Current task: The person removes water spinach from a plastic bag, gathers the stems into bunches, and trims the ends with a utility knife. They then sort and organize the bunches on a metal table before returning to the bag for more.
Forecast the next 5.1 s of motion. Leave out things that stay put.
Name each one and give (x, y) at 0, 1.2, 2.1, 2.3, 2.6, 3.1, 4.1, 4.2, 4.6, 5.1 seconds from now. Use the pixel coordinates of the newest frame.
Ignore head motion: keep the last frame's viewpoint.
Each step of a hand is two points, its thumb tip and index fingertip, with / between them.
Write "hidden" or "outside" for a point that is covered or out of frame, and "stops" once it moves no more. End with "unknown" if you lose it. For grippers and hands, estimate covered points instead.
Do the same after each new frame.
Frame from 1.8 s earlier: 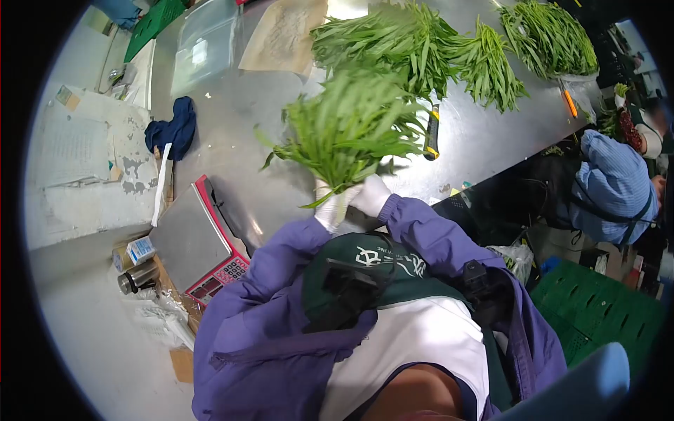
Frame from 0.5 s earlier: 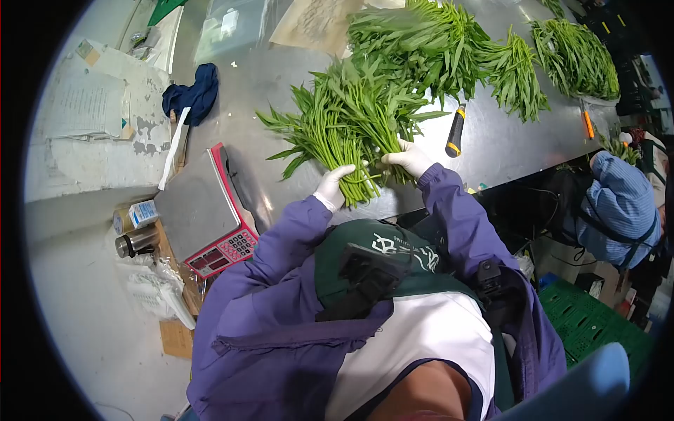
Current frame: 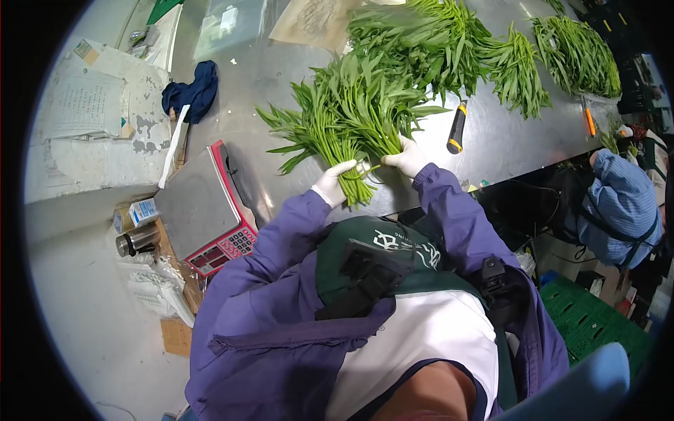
bunch of water spinach: (321, 135) (234, 106) (366, 131) stops
bunch of water spinach: (374, 112) (368, 106) (422, 105) stops
left hand: (352, 160)/(362, 161) (264, 136)/(265, 129) (379, 174)/(396, 162) (379, 173)/(397, 160) (379, 173)/(395, 161) (383, 174)/(395, 161) (388, 172)/(403, 158) (386, 172)/(403, 157) (383, 179)/(402, 156) (379, 169)/(403, 159)
right hand: (382, 159)/(381, 144) (384, 163)/(390, 146) (388, 171)/(391, 161) (394, 169)/(394, 161) (400, 167)/(399, 164) (474, 198)/(474, 193) (421, 187)/(422, 175) (408, 180)/(408, 171) (423, 194)/(419, 199) (477, 218)/(477, 207)

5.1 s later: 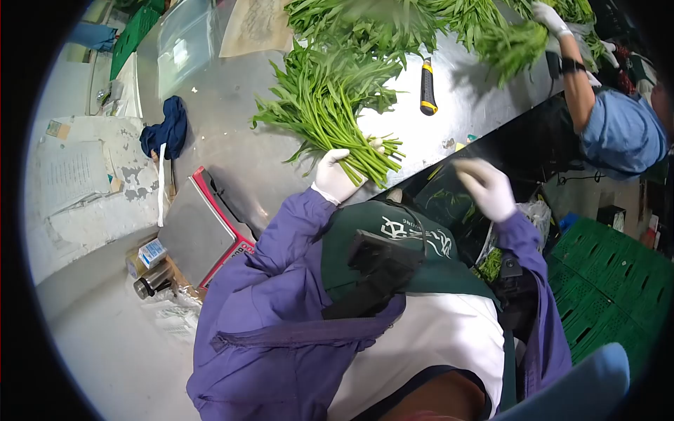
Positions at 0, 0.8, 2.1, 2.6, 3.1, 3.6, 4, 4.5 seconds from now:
bunch of water spinach: (324, 118) (322, 119) (325, 114) (333, 113) (328, 110) (368, 145) stops
bunch of water spinach: (369, 78) (369, 78) (369, 78) (369, 78) (369, 78) (352, 82) (344, 80) (347, 79)
left hand: (345, 153)/(371, 136) (355, 152)/(363, 139) (356, 133)/(368, 125) (380, 136)/(388, 131) (386, 162)/(419, 130) (406, 113)/(424, 88) (399, 114)/(413, 91) (412, 107)/(428, 56)
right hand: (463, 178)/(460, 166) (372, 143)/(374, 135) (376, 162)/(378, 156) (367, 177)/(367, 152) (379, 156)/(378, 150) (446, 90)/(431, 80) (433, 80)/(429, 68) (421, 77)/(422, 68)

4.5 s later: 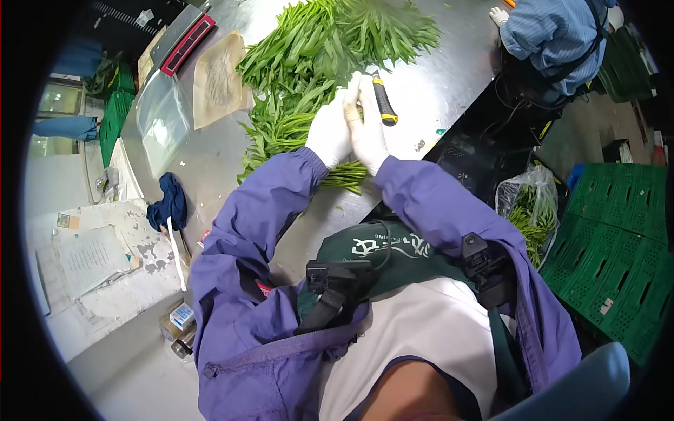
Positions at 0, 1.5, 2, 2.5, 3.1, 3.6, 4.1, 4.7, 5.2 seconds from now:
bunch of water spinach: (293, 124) (246, 124) (366, 125) (408, 151) (415, 126) (513, 221) (501, 210) (489, 220) (484, 215)
yellow and black utility knife: (383, 100) (402, 92) (417, 77) (460, 100) (582, 180) (549, 175) (535, 231) (541, 215) (501, 224)
left hand: (359, 127)/(354, 77) (222, 60)/(223, 46) (375, 72)/(373, 54) (417, 103)/(421, 91) (429, 92)/(428, 77) (527, 193)/(532, 177) (507, 159)/(505, 153) (501, 197)/(504, 185) (497, 203)/(494, 193)
right hand: (354, 99)/(358, 88) (394, 96)/(391, 96) (388, 92)/(399, 93) (442, 116)/(440, 106) (569, 173)/(571, 170) (550, 191)/(553, 179) (538, 248)/(539, 237) (544, 238)/(545, 231) (512, 235)/(517, 232)

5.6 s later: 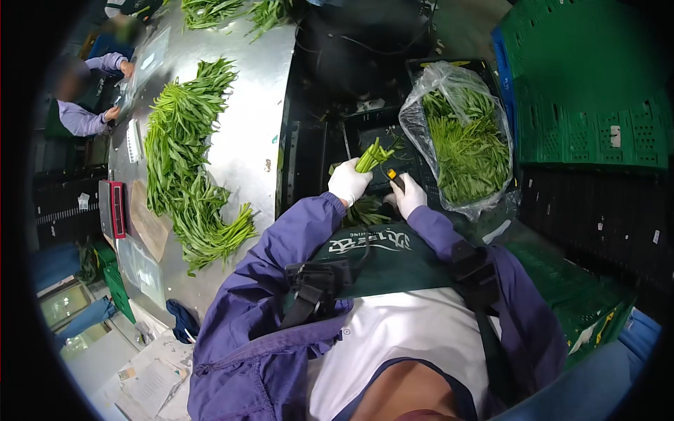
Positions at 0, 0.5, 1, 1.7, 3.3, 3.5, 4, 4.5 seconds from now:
bunch of water spinach: (360, 189) (361, 178) (343, 178) (202, 223) (282, 155) (291, 152) (289, 148) (288, 145)
yellow and black utility knife: (396, 180) (389, 168) (371, 147) (241, 137) stops
left hand: (369, 172)/(364, 167) (364, 162)/(361, 151) (334, 162)/(335, 152) (165, 214)/(164, 202) (288, 168)/(276, 140) (291, 163)/(287, 146) (278, 145)/(282, 134) (292, 159)/(286, 138)
right hand: (393, 184)/(400, 182) (393, 172)/(398, 166) (369, 150)/(373, 143) (221, 245)/(192, 194) (338, 91)/(331, 73) (300, 130)/(293, 124) (390, 163)/(393, 160) (305, 155)/(313, 153)

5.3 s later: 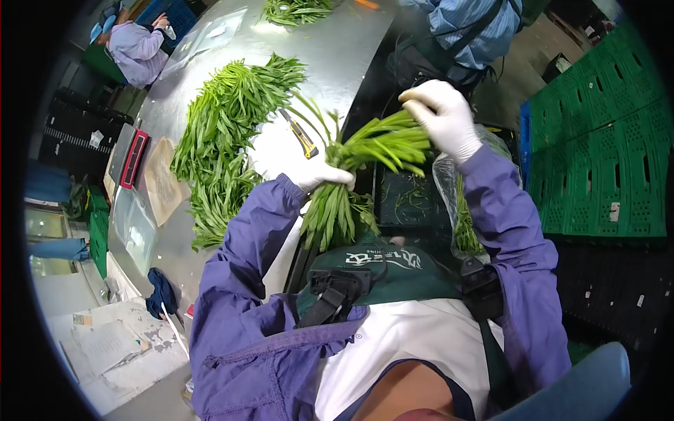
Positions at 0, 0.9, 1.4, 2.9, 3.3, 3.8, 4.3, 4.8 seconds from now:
bunch of water spinach: (342, 174) (346, 163) (336, 161) (348, 159) (354, 153) (346, 160) (334, 159) (359, 137)
single water spinach stalk: hidden hidden (366, 105) (419, 87) (398, 111) (381, 124) (477, 57) (402, 116)
left hand: (351, 179)/(359, 171) (342, 138)/(365, 135) (327, 134)/(357, 128) (341, 126)/(372, 128) (345, 122)/(374, 122) (335, 133)/(364, 130) (327, 129)/(353, 120) (353, 109)/(382, 104)
right hand: (411, 106)/(407, 98) (354, 99)/(359, 95) (389, 115)/(383, 108) (462, 81)/(467, 80) (406, 98)/(395, 97) (390, 103)/(382, 111) (520, 56)/(512, 54) (418, 70)/(399, 89)

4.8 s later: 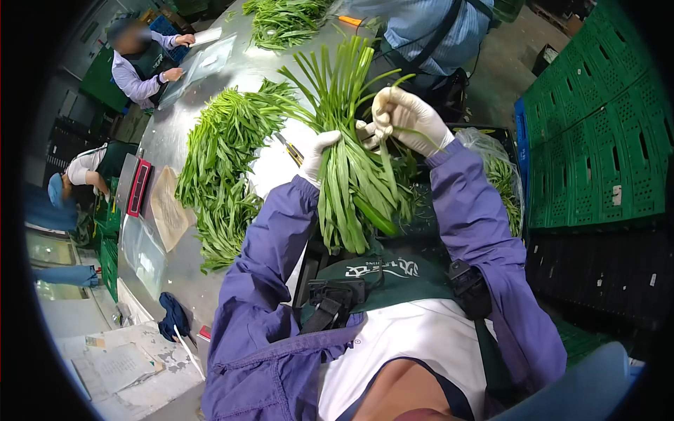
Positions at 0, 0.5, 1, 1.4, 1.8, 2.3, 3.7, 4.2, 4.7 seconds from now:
bunch of water spinach: (345, 156) (342, 160) (345, 162) (349, 169) (353, 172) (350, 168) (356, 170) (307, 141) (292, 147)
left hand: (338, 130)/(365, 122) (325, 138)/(346, 127) (334, 141)/(354, 132) (342, 151)/(363, 141) (354, 153)/(364, 158) (356, 178)/(352, 159) (369, 183)/(365, 152) (345, 156)/(355, 145) (322, 173)/(339, 150)
right hand: (394, 86)/(378, 106) (389, 117)/(377, 118) (363, 137)/(365, 135) (372, 125)/(367, 127) (384, 126)/(384, 119) (442, 81)/(441, 73) (395, 170)/(387, 138) (338, 217)/(333, 128) (347, 206)/(335, 172)

